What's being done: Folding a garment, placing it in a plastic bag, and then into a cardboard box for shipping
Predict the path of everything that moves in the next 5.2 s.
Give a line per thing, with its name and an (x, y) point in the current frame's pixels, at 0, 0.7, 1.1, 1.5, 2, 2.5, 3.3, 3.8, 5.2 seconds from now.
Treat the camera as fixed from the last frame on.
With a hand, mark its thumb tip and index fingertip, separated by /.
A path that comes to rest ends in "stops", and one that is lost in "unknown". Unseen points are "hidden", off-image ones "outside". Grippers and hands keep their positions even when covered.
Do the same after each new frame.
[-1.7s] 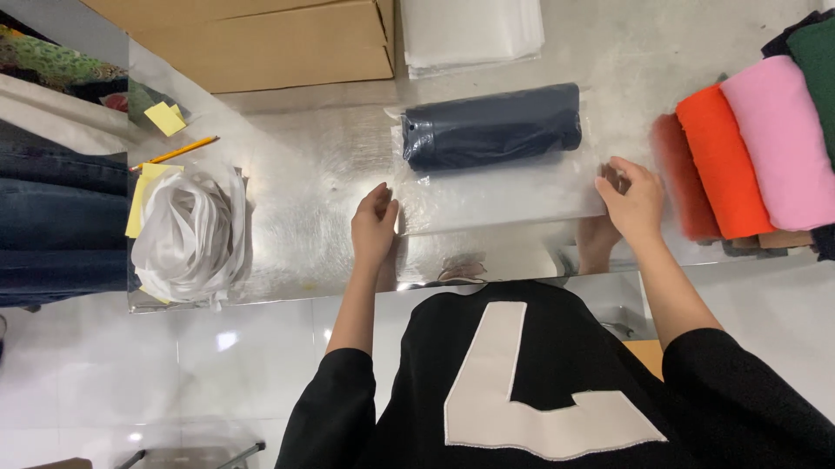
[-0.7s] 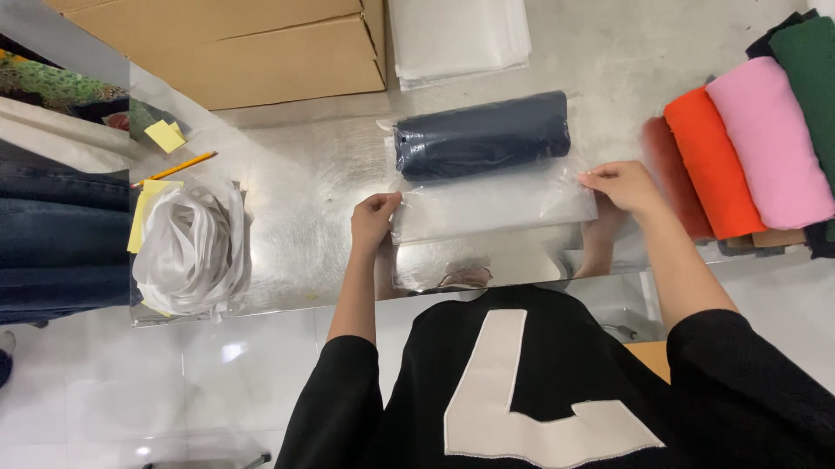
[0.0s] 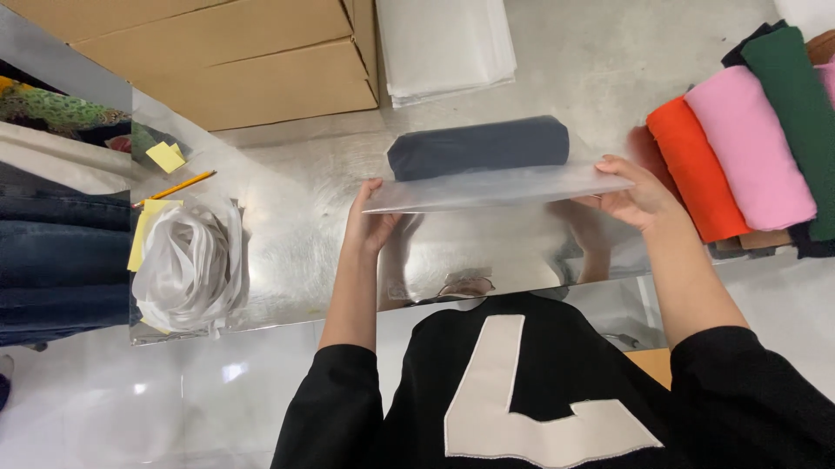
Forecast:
rolled navy garment in clear plastic bag: (479, 152) (491, 146) (492, 168) (493, 165) (497, 176) (496, 175) (496, 176) (502, 169) (495, 167)
left hand: (382, 180)/(385, 184) (398, 181)/(391, 189) (408, 219)/(400, 226) (464, 195)/(466, 191) (483, 224)/(489, 218) (488, 236)/(488, 223) (441, 237)/(429, 227) (404, 229)/(393, 210) (405, 211)/(402, 216)
right hand: (596, 162)/(610, 173) (600, 174)/(609, 177) (595, 213)/(594, 212) (549, 189)/(547, 185) (519, 213)/(510, 210) (490, 215)/(495, 218) (562, 211)/(584, 223) (593, 211)/(605, 206) (588, 204)/(585, 203)

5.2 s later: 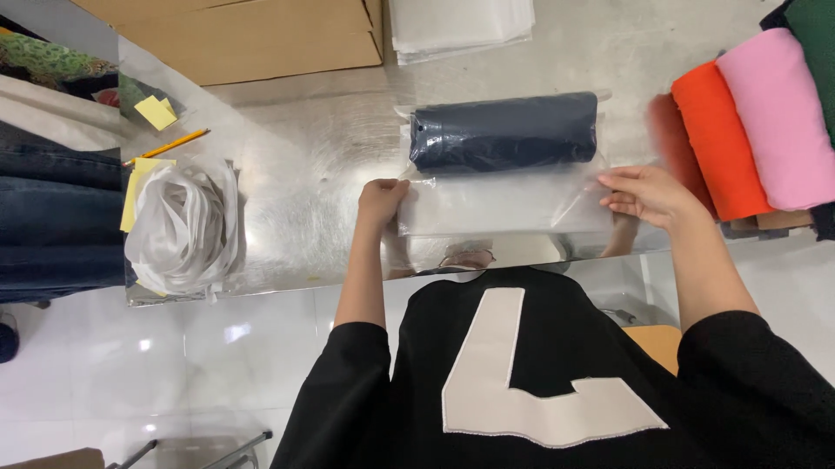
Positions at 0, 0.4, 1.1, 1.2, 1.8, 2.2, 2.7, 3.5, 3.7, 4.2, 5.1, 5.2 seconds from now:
rolled navy garment in clear plastic bag: (504, 137) (503, 135) (501, 128) (501, 118) (505, 81) (502, 140) (500, 137) (501, 138) (503, 141) (499, 153) (491, 180) (492, 181)
left hand: (406, 181)/(404, 187) (413, 186)/(408, 190) (407, 174)/(407, 174) (405, 160)/(402, 161) (402, 121)/(405, 128) (413, 186)/(407, 183) (404, 184)/(401, 185) (401, 184)/(397, 190) (402, 187)/(393, 197) (399, 203)/(392, 207) (391, 173)/(389, 171) (394, 168)/(390, 164)
right hand: (600, 180)/(596, 180) (603, 176)/(595, 179) (605, 163)/(600, 165) (610, 146)/(605, 151) (619, 113)/(615, 112) (603, 174)/(606, 166) (606, 162)/(606, 161) (602, 162)/(603, 168) (605, 168)/(606, 171) (609, 194)/(606, 190) (497, 213)/(518, 154) (499, 215)/(521, 158)

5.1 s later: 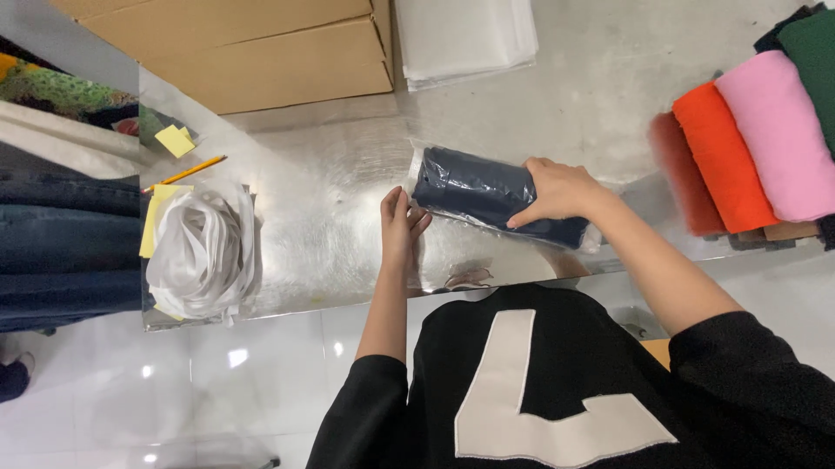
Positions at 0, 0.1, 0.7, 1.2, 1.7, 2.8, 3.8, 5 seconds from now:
rolled navy garment in clear plastic bag: (500, 197) (499, 199) (490, 201) (607, 163) (649, 157) (630, 126) stops
brown cardboard mailer box: hidden hidden hidden hidden outside outside (556, 148) (433, 285)
left hand: (402, 193)/(399, 191) (404, 188)/(400, 184) (417, 164)/(412, 161) (428, 169)/(422, 160) (374, 100)/(361, 81) unknown
right hand: (506, 228)/(524, 172) (508, 231)/(527, 175) (508, 229)/(534, 179) (615, 179)/(674, 139) (627, 138)/(695, 68) outside (774, 219)/(664, 152) (586, 268)/(574, 232)

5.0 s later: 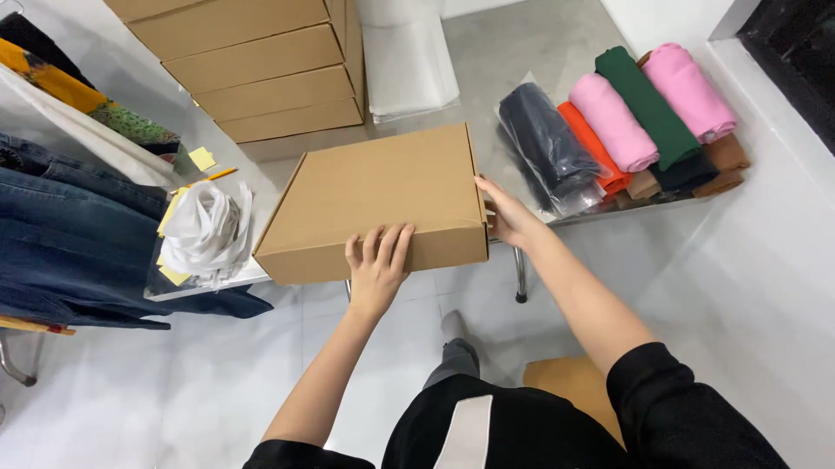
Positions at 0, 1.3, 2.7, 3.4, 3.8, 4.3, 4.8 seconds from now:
rolled navy garment in clear plastic bag: (549, 146) (549, 146) (542, 178) (511, 104) (387, 147) (391, 186) (386, 163)
brown cardboard mailer box: (376, 202) (383, 159) (397, 154) (397, 154) (399, 180) (400, 181) (391, 153)
left hand: (400, 267)/(409, 228) (344, 37)/outside (510, 144)/(515, 163) (455, 79)/(486, 93) (310, 189)/(306, 183) (306, 233)/(309, 229) (310, 221)/(311, 212)
right hand: (475, 173)/(479, 174) (489, 203)/(484, 180) (527, 155)/(555, 139) (517, 115)/(528, 76) (399, 161)/(386, 119) (378, 185)/(375, 166) outside

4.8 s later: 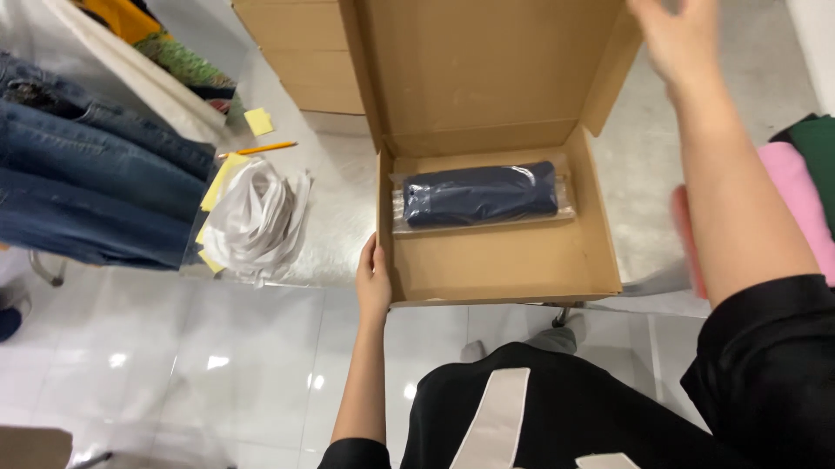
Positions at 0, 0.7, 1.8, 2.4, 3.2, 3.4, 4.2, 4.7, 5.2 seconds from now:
brown cardboard mailer box: (493, 195) (506, 196) (495, 210) (491, 217) (500, 110) (504, 109) (506, 100) stops
left hand: (376, 251)/(376, 234) (375, 249)/(377, 234) (393, 254)/(377, 233) (369, 249)/(362, 221) (282, 93)/(334, 69) (283, 70)/(316, 49) (303, 68)/(323, 52) (300, 69)/(324, 47) (294, 76)/(319, 51)
right hand: outside (684, 158)/(668, 156) (635, 306)/(612, 286) (678, 265)/(625, 225) (755, 27)/(696, 13) (718, 39)/outside outside outside (758, 5)/outside

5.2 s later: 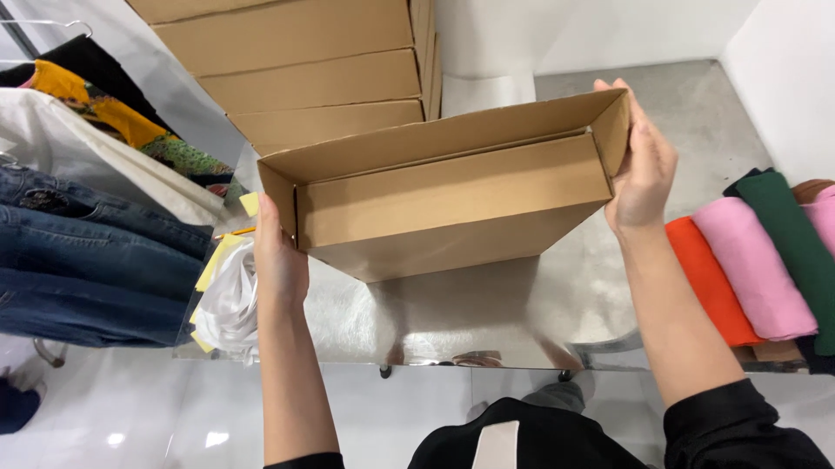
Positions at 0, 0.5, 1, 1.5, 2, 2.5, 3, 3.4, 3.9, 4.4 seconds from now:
brown cardboard mailer box: (447, 198) (449, 197) (449, 200) (450, 200) (457, 262) (439, 265) (437, 254) (442, 259) (442, 253) (435, 255)
left hand: (262, 196)/(288, 167) (265, 186)/(275, 163) (267, 193)/(287, 164) (315, 214)/(311, 201) (345, 341)/(330, 317) (363, 342)/(343, 337) (350, 334)/(340, 327) (343, 337)/(337, 341) (254, 310)/(249, 307) (174, 328)/(166, 327)
right hand: (640, 121)/(620, 85) (632, 124)/(628, 83) (631, 117)/(618, 85) (594, 157)/(582, 139) (600, 277)/(598, 277) (558, 312)/(562, 290) (502, 306)/(497, 284) (391, 354)/(365, 320) (389, 344)/(363, 315) (384, 343)/(360, 316)

